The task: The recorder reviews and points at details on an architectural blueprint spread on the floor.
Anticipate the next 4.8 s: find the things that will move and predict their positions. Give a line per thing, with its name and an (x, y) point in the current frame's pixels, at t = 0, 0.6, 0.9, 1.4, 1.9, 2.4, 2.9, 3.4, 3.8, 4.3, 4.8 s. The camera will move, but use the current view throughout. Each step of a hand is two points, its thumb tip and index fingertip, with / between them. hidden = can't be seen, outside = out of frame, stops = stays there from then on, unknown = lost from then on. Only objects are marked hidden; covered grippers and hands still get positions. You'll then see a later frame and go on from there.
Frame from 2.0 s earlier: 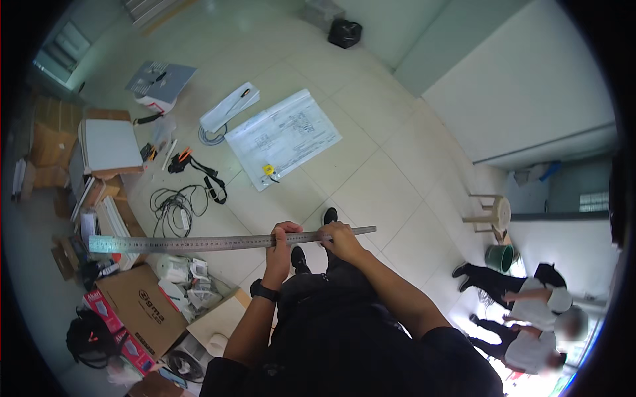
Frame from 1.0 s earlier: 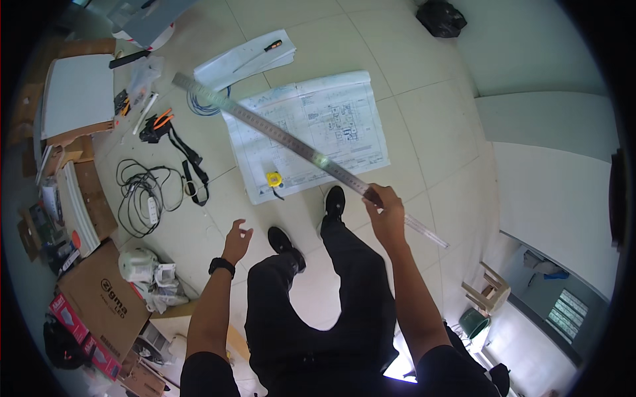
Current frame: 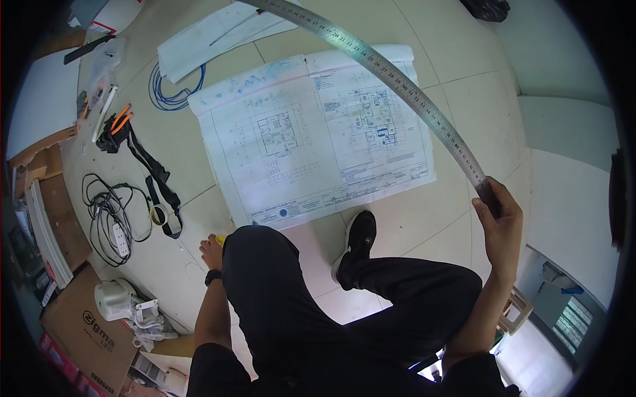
long steel ruler: (412, 94) (425, 138) (435, 132) (426, 117) (490, 158) (507, 168) (452, 234) (422, 232) (414, 227) stops
yellow tape measure: (219, 240) hidden hidden hidden hidden hidden hidden hidden (229, 253) stops
bound set of blueprint sheets: (318, 134) (323, 132) (323, 134) (326, 137) (322, 136) (331, 143) (327, 139) (325, 142) (322, 143) (323, 141) (324, 133)
left hand: (220, 243)/(212, 237) (274, 223)/(269, 204) (280, 227)/(282, 208) (256, 188)/(257, 186) (194, 78)/(200, 61) (244, 180)/(247, 174) (277, 192)/(275, 192) (271, 186)/(273, 181) (261, 174)/(257, 170) (250, 154)/(256, 138) (179, 74)/(196, 48)
right hand: (476, 199)/(484, 181) (473, 210)/(482, 188) (482, 215)/(491, 195) (483, 221)/(494, 200) (490, 236)/(503, 215) (482, 222)/(488, 209) (410, 234)/(414, 238) (393, 236)/(393, 240) (400, 235)/(409, 231) (380, 183)/(373, 177) (360, 200)/(354, 191)

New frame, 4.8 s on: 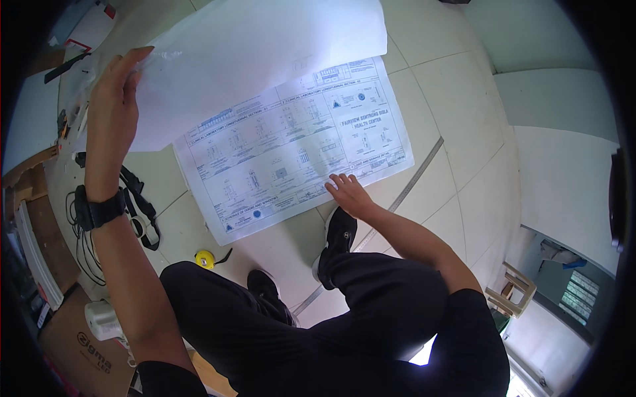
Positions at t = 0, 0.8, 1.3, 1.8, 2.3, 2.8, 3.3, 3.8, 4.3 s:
bound set of blueprint sheets: (288, 124) (275, 124) (276, 134) (281, 134) (284, 139) (269, 148) (273, 143) (279, 134) (274, 141)
left hand: (132, 73)/(146, 47) (130, 60)/(177, 12) (229, 138)/(254, 131) (206, 75)/(237, 65) (229, 133)/(255, 123) (229, 111)/(225, 107) (214, 86)/(203, 83) (199, 56)/(187, 53) (196, 52)/(186, 54)
right hand: (337, 194)/(330, 185) (334, 191)/(327, 180) (335, 195)/(329, 185) (335, 187)/(337, 187) (338, 177)/(338, 178) (340, 73)/(343, 67) (369, 190)/(363, 172) (359, 185)/(353, 175) (360, 193)/(354, 174)

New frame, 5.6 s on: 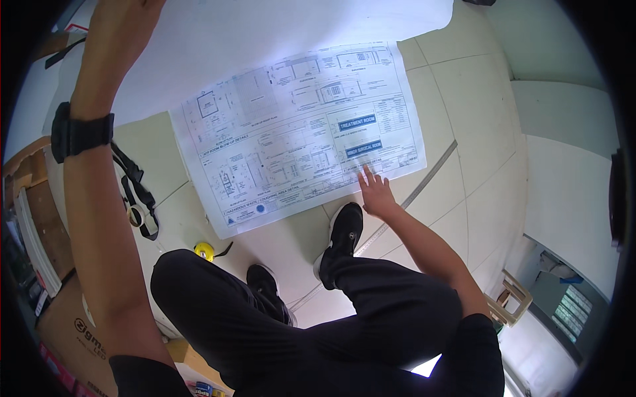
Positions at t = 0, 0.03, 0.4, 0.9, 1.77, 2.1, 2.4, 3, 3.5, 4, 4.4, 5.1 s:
bound set of blueprint sheets: (293, 114) (292, 114) (314, 112) (314, 114) (316, 119) (317, 120) (316, 120) (318, 121) (315, 121) (312, 122) (311, 122) (290, 129)
left hand: outside (139, 0)/(132, 2) outside outside unknown

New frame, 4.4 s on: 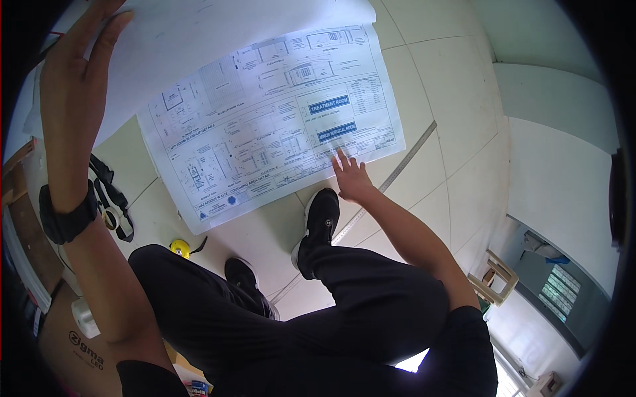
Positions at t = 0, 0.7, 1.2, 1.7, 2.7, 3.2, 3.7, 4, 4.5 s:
bound set of blueprint sheets: (266, 107) (238, 119) (223, 123) (214, 127) (201, 136) (197, 143) stops
left hand: (115, 29)/(117, 9) (129, 15)/(117, 19) (128, 20)/(119, 22) (128, 16)/(119, 20) (130, 20)/(123, 20) (133, 25)/(128, 24) (138, 27)/(136, 21) stops

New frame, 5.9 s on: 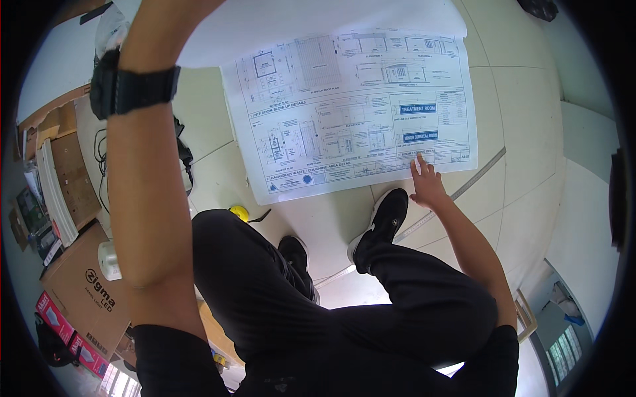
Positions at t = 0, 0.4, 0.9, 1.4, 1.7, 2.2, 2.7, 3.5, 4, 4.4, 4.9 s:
bound set of blueprint sheets: (350, 97) (350, 92) (364, 90) (378, 93) (379, 87) (369, 77) (365, 71) (369, 84) (369, 85) (368, 86) (360, 93)
right hand: (413, 198)/(414, 162) (416, 188)/(412, 161) (417, 180)/(412, 160) (413, 180)/(409, 159) (413, 179)/(411, 161) (411, 179)/(409, 161) (408, 180)/(407, 161) (409, 185)/(407, 163) (438, 170)/(444, 157) (458, 174)/(470, 162) (459, 168)/(472, 156)

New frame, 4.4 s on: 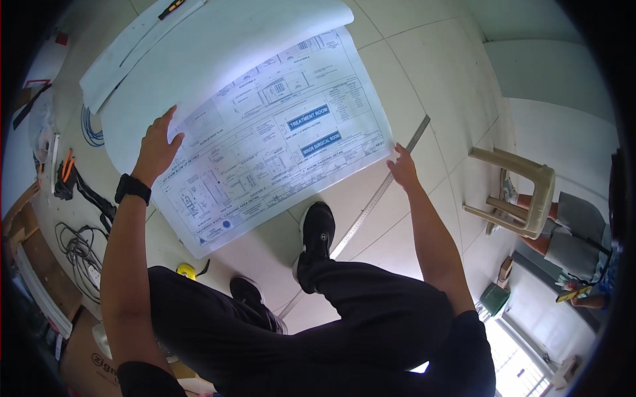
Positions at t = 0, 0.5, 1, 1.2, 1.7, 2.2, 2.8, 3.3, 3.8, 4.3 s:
bound set of blueprint sheets: (256, 114) (252, 124) (256, 123) (257, 124) (257, 123) (255, 124) stops
left hand: (178, 136)/(175, 104) (175, 148)/(174, 127) (198, 203)/(199, 172) (202, 204)/(202, 175) (196, 190)/(198, 165) (199, 193)/(201, 168) (252, 205)/(254, 181) (302, 206)/(299, 186) (297, 203)/(296, 196) (297, 197)/(294, 199)
right hand: (387, 163)/(397, 146) (387, 156)/(398, 138) (393, 146)/(400, 139) (396, 147)/(401, 140) (403, 146)/(407, 141) (406, 143)/(404, 140) (408, 138)/(409, 133) (414, 139)/(413, 135) (413, 141)/(412, 138) (415, 142)/(415, 142)

